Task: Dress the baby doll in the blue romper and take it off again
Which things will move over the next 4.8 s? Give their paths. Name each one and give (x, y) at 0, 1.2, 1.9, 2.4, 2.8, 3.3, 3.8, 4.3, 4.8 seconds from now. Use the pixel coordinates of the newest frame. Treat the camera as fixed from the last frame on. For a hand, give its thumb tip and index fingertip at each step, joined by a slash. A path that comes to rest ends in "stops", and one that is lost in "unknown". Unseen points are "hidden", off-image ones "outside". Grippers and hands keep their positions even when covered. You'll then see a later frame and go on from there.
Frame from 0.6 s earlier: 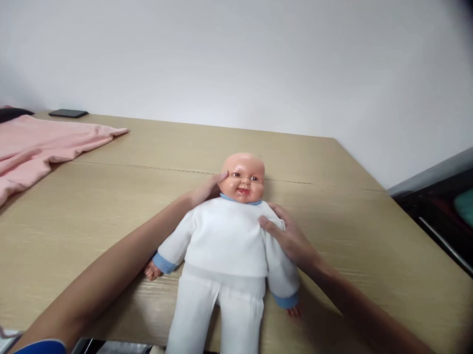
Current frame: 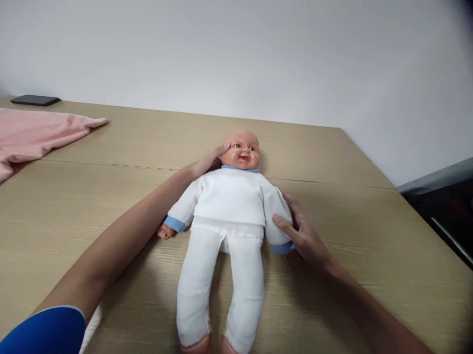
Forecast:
baby doll in white outfit: (229, 216) (228, 208) stops
left hand: (230, 143)/(244, 158) (231, 145)/(229, 158) (280, 263)/(285, 270) outside (237, 349)/(236, 311) outside outside unknown
right hand: (273, 214)/(275, 190) (276, 209)/(275, 189) (293, 216)/(290, 203) unknown

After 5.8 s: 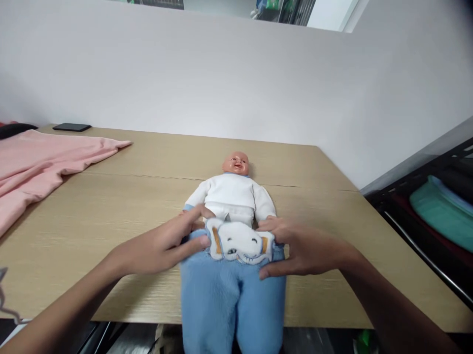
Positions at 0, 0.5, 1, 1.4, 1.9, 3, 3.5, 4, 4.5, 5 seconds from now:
blue romper with elephant face: (234, 280) (224, 285) (225, 289) (230, 292) (233, 282) (234, 310) (230, 318) (230, 307) (226, 292) (230, 273)
left hand: (207, 246)/(211, 237) (207, 275)/(208, 267) (192, 278)/(210, 264) (182, 331)/(220, 284) unknown
right hand: (257, 280)/(275, 261) (253, 291)/(249, 250) (226, 271)/(223, 273) (230, 279)/(214, 278) (245, 267)/(220, 258) (220, 290)/(215, 295) (213, 298)/(218, 292) (222, 290)/(213, 259) (220, 285)/(215, 269) (217, 274)/(215, 251)

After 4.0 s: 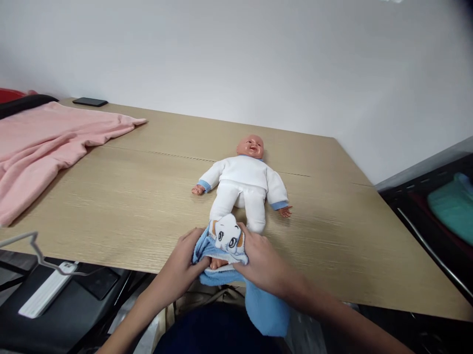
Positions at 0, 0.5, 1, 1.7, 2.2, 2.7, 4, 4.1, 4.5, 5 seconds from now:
blue romper with elephant face: (240, 271) (238, 258) (243, 243) (251, 247) (259, 253) (251, 253) (258, 239) (261, 243) (261, 255) (260, 259)
left hand: (210, 253)/(214, 238) (207, 245)/(210, 233) (214, 238)/(216, 223) (220, 231)/(224, 205) (254, 237)/(251, 228) (245, 247)/(248, 236) (256, 254)/(253, 247) (259, 250)/(256, 243) (254, 252)/(260, 240) (256, 257)/(270, 234)
right hand: (233, 257)/(225, 232) (232, 252)/(228, 239) (232, 241)/(229, 224) (266, 257)/(256, 232) (282, 259)/(274, 243) unknown

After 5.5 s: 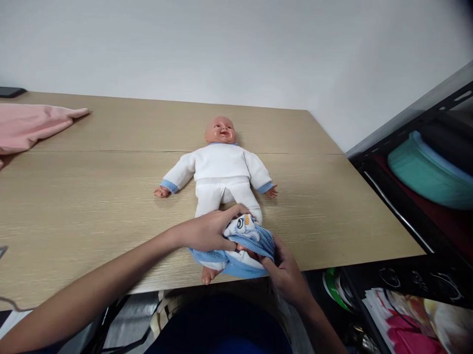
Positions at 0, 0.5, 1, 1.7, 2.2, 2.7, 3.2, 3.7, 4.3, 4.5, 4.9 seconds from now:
baby doll in white outfit: (222, 180) (222, 180) (222, 180) (222, 180) (224, 173) (226, 169) (225, 169) (226, 172) (224, 174) (222, 178) (224, 174)
blue romper with elephant face: (242, 246) (238, 233) (237, 228) (229, 232) (224, 213) (228, 211) (225, 200) (228, 199) (225, 201) (223, 204) (225, 197)
left hand: (238, 250)/(253, 221) (234, 237)/(248, 223) (251, 240)/(245, 218) (199, 246)/(198, 241) (200, 194)/(197, 197) (207, 197)/(200, 196) (207, 179)/(202, 182) (205, 182)/(202, 183) (200, 185)/(197, 188) (196, 183)/(197, 184) (206, 178)/(198, 179)
right hand: (256, 254)/(255, 234) (256, 242)/(261, 230) (261, 227)/(258, 218) (258, 207)/(259, 210) (247, 189)/(248, 188) (246, 197)/(246, 190) (240, 179)/(243, 175) (247, 183)/(250, 184) (254, 183)/(250, 181) (249, 181)/(244, 179) (242, 182)/(242, 176)

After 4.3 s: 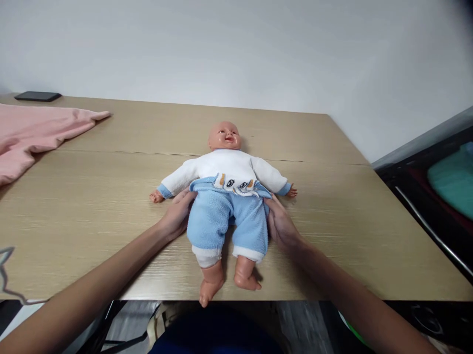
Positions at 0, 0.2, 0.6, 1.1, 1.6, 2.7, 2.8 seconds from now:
blue romper with elephant face: (229, 211) (227, 214) (229, 208) (231, 199) (229, 199) (232, 199) (232, 196)
left hand: (204, 193)/(202, 195) (200, 190)/(202, 190) (209, 187)/(202, 187) (214, 171)/(209, 175) (216, 171)/(212, 174) (199, 169)/(197, 179) (197, 167)/(196, 177)
right hand: (262, 195)/(259, 191) (257, 192)/(252, 189) (249, 193)/(249, 186) (250, 169)/(254, 176) (247, 170)/(246, 175) (265, 167)/(263, 174) (266, 166)/(266, 175)

